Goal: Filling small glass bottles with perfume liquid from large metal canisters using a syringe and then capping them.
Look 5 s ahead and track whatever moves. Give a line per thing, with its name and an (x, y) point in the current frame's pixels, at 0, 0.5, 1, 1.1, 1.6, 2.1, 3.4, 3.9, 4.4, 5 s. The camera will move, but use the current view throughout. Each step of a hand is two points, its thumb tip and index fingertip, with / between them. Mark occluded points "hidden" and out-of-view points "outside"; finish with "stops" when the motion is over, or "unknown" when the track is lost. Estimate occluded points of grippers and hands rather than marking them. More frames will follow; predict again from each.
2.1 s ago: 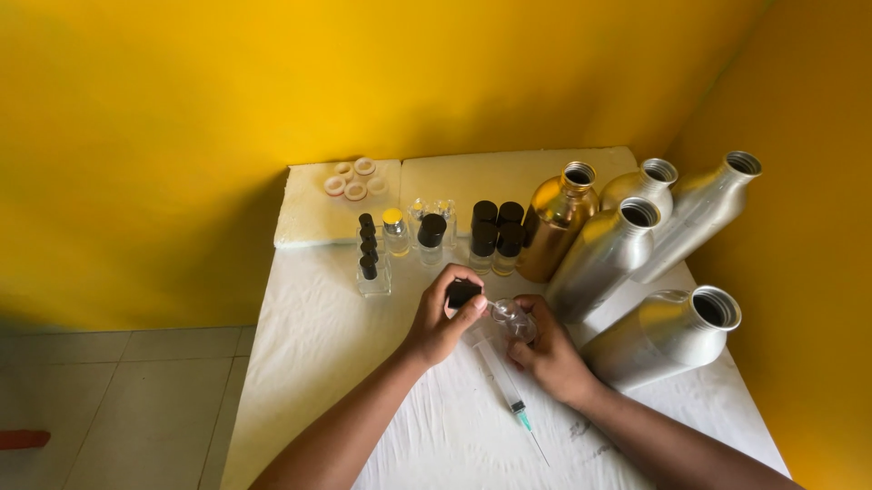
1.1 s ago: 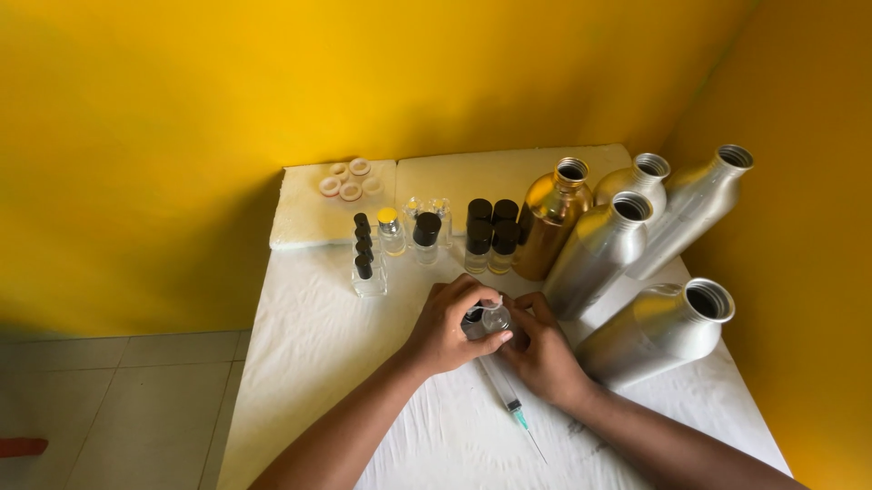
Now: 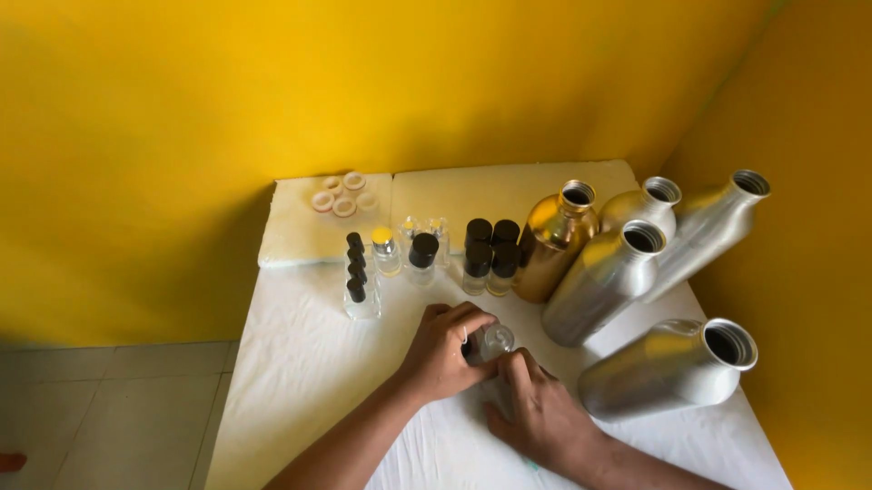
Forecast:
small clear glass bottle: (492, 342) (484, 342) (494, 361) (499, 368) (551, 465) (531, 406) (527, 400) (522, 381) (522, 393) (524, 389)
black spray cap with dip tube: (469, 348) (460, 354) (455, 364) (454, 366) (449, 376) stops
clear syringe with green needle hub: (505, 396) (621, 390) (862, 376) (870, 351) (763, 326) (795, 331) (798, 339) (790, 277) (840, 437) (643, 387)
left hand: (498, 358)/(497, 326) (506, 360)/(490, 328) (512, 373)/(494, 343) (520, 379)/(501, 354) (561, 483)/(559, 438) (550, 427)/(537, 394) (545, 416)/(534, 382) (539, 401)/(530, 372) (540, 418)/(530, 372) (537, 413)/(527, 369)
right hand: (498, 407)/(506, 371) outside/(470, 429) outside outside (790, 288)/(745, 305) (802, 316)/(774, 328) (860, 315)/(825, 331) (820, 268)/(827, 184) (804, 427)/(848, 474) (707, 369)/(636, 387)

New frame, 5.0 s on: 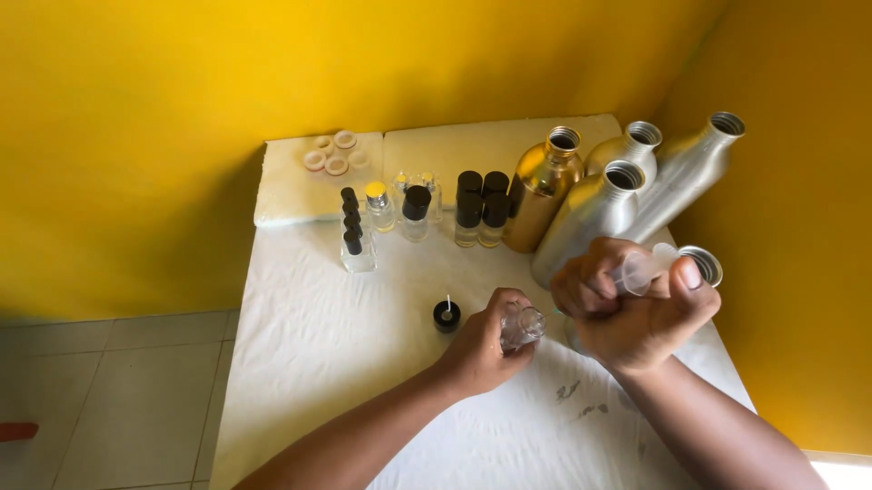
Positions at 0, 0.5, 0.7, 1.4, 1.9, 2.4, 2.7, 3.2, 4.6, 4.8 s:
small clear glass bottle: (520, 327) (531, 335) (532, 337) (531, 336) (529, 345) (522, 327) stops
clear syringe with green needle hub: (629, 278) (685, 261) (704, 266) (675, 271) (807, 283) (801, 232) (759, 245) (782, 258) outside outside
left hand: (533, 349)/(523, 308) (539, 358)/(527, 314) (540, 359)/(529, 316) (542, 362)/(529, 314) (540, 369)/(530, 326) (533, 348)/(532, 320) (533, 351)/(531, 323) (531, 354)/(529, 324) (540, 350)/(523, 310) (537, 350)/(522, 312)
right hand: (687, 268)/(623, 300) (766, 250)/(686, 287) (787, 257)/(705, 289) (735, 256)/(667, 294) (838, 299)/(789, 299) (845, 222)/(786, 228) (783, 235)/(747, 262) (801, 256)/(765, 264) (870, 424)/outside outside/(819, 439)

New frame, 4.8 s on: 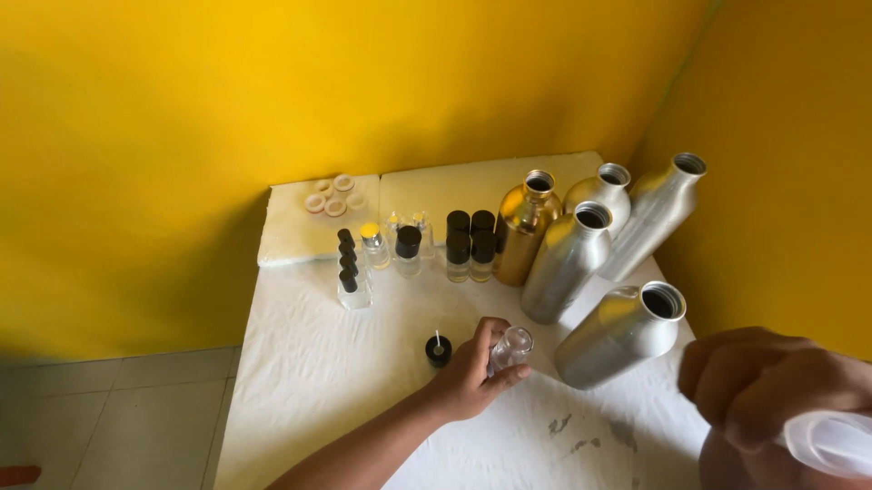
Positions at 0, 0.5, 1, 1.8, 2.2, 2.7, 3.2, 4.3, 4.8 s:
small clear glass bottle: (510, 351) (518, 356) (512, 364) (513, 370) (514, 372) (515, 370) (508, 344) stops
clear syringe with green needle hub: (811, 438) (677, 309) (615, 290) (593, 293) (605, 298) (593, 294) (798, 360) (733, 222) (726, 235)
left hand: (526, 373)/(512, 337) (531, 381)/(522, 346) (528, 389)/(521, 352) (536, 402)/(528, 355) (537, 405)/(532, 355) (537, 403)/(533, 352) (529, 367)/(524, 334) (540, 440)/(551, 463) unknown
right hand: (806, 450)/(761, 444) (664, 309)/(769, 281) (596, 279)/(653, 263) (568, 292)/(617, 271) (587, 292)/(631, 278) (573, 288)/(609, 278) (759, 384)/(767, 375) (775, 199)/(732, 192) (769, 217)/(726, 207)

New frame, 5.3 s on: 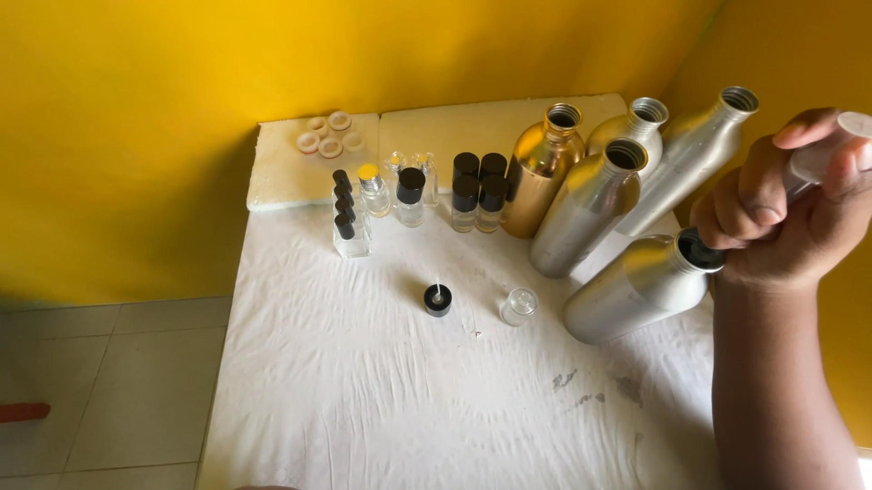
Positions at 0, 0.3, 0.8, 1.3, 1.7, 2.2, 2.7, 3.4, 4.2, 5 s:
small clear glass bottle: (518, 306) (518, 306) (508, 302) (503, 322) (522, 319) (512, 325) (513, 322) (530, 337) (542, 338) (527, 309)
clear syringe with green needle hub: (794, 182) (803, 185) (805, 220) (799, 341) (738, 277) (650, 252) (646, 244) (662, 264) (663, 264) (839, 241)
left hand: outside (542, 339)/(556, 310) (526, 324)/(519, 269) (533, 338)/(514, 302) (546, 348)/(547, 297) (539, 357)/(532, 299) (540, 351)/(536, 302) (541, 358)/(543, 309) (543, 365)/(541, 317) (538, 331)/(533, 302)
right hand: (860, 157)/(797, 147) (865, 165)/(805, 152) outside/(868, 210) (802, 359)/(849, 352) (767, 292)/(783, 284) (615, 238)/(712, 216) (617, 239)/(697, 209) (624, 263)/(703, 242) (638, 261)/(712, 241) outside

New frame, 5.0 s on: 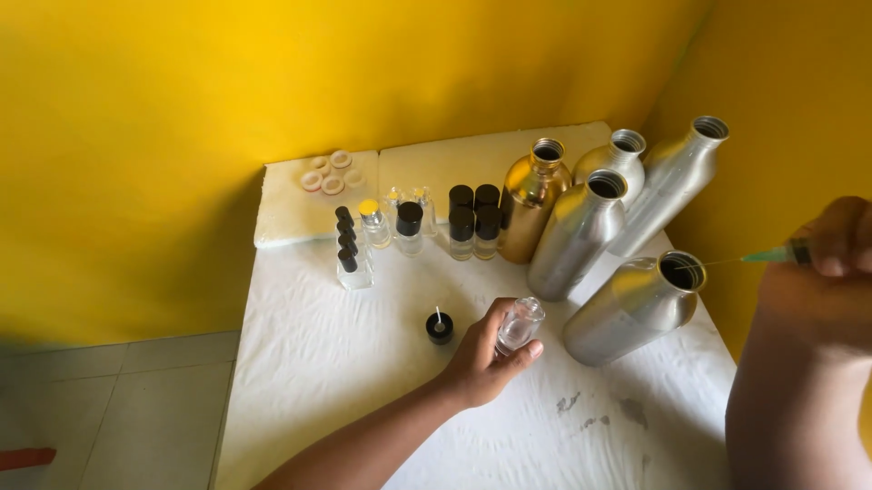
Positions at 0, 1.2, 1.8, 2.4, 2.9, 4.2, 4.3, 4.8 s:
small clear glass bottle: (519, 325) (521, 325) (523, 326) (524, 329) (525, 328) (513, 324) (512, 315) (500, 316)
clear syringe with green needle hub: (815, 249) (737, 181) (736, 191) (758, 191) (782, 199) (776, 411) (704, 467) outside
left hand: (536, 346)/(530, 317) (537, 347)/(536, 314) (539, 348)/(537, 314) (541, 352)/(540, 318) (540, 351)/(540, 319) (535, 338)/(526, 300) (531, 334)/(523, 298) (503, 327)/(511, 295)
right hand: outside (777, 130)/(717, 143) (783, 155)/(757, 155) (814, 140)/(756, 156) (856, 155)/(786, 148) (785, 450)/(761, 395) outside/(697, 459) outside

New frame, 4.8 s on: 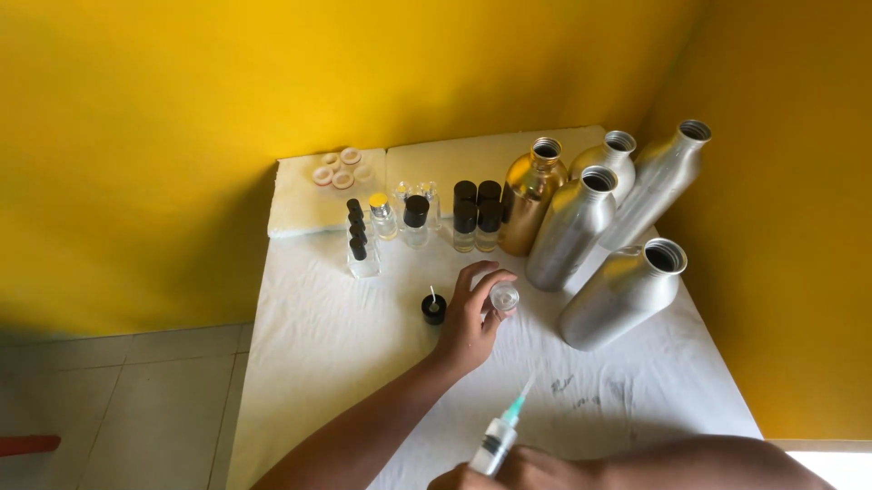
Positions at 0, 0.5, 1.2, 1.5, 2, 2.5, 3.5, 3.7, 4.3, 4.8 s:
clear syringe with green needle hub: (488, 457) (485, 401) (509, 390) (508, 382) (509, 379) (507, 370) (507, 374) (508, 373) (674, 381) (791, 225)
left hand: (504, 309)/(512, 278) (505, 306)/(506, 270) (501, 305)/(506, 269) (501, 303)/(508, 273) (490, 309)/(508, 275) (488, 310)/(507, 274) (498, 311)/(507, 264) (502, 311)/(508, 265) (510, 297)/(512, 291) (476, 271)/(512, 277)
right hand: outside (476, 451)/(472, 445) (492, 431)/(499, 430) (502, 431)/(505, 427) (504, 430)/(509, 432) (490, 415)/(501, 419) (489, 422)/(499, 425) (490, 421)/(504, 427) (649, 381)/(648, 344) (797, 234)/(747, 194)

